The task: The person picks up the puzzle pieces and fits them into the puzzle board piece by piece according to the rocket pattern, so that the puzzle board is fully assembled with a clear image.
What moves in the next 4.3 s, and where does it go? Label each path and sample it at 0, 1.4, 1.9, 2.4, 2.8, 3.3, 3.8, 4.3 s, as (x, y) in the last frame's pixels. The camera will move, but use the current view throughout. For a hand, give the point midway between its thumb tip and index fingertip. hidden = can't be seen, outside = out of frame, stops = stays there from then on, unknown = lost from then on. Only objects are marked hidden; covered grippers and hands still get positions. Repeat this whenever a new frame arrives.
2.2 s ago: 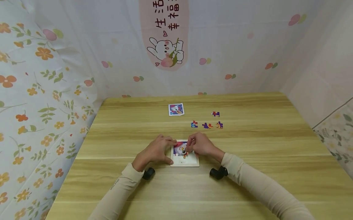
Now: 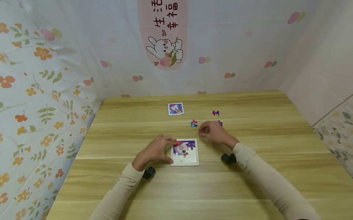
red and purple puzzle piece: (216, 113) (215, 113) (215, 114) (210, 121) (203, 129) (196, 141) (193, 147) (192, 148)
right hand: (201, 135) (220, 115) (220, 114) (215, 120) (208, 128) (201, 139) (198, 146) (197, 147)

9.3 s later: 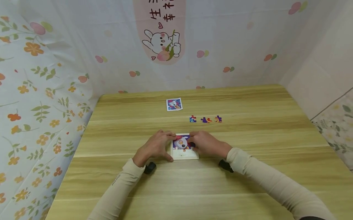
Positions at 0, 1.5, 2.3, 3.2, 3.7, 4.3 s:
right hand: (191, 147) (192, 148) (192, 147) (197, 122) stops

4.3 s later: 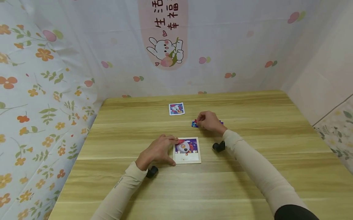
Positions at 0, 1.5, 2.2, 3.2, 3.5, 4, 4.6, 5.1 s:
blue puzzle piece: (195, 124) (182, 150) (180, 155) stops
right hand: (199, 123) (185, 147) (181, 151) (180, 153) (180, 153) (186, 148) (211, 128) (212, 126)

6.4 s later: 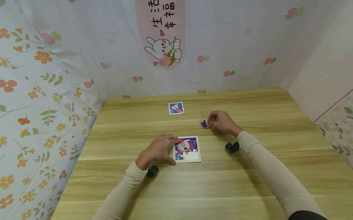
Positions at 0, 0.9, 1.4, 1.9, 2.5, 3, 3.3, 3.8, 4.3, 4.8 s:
purple puzzle piece with orange tab: (206, 124) (196, 138) (191, 148) (188, 153) (187, 156) stops
right hand: (211, 123) (201, 138) (197, 147) (193, 151) (191, 154) (190, 155) (190, 155) (201, 139) (223, 124) (223, 124)

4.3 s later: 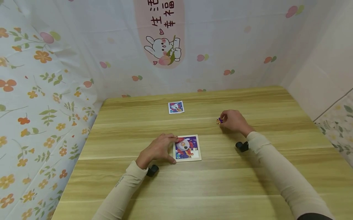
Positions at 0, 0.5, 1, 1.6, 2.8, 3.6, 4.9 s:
yellow and purple puzzle piece: (220, 121) (220, 122) (220, 122) (219, 123) (199, 145) (193, 153) (194, 154)
right hand: (223, 123) (223, 123) (225, 122) (222, 122) (203, 142) (197, 151) (195, 152)

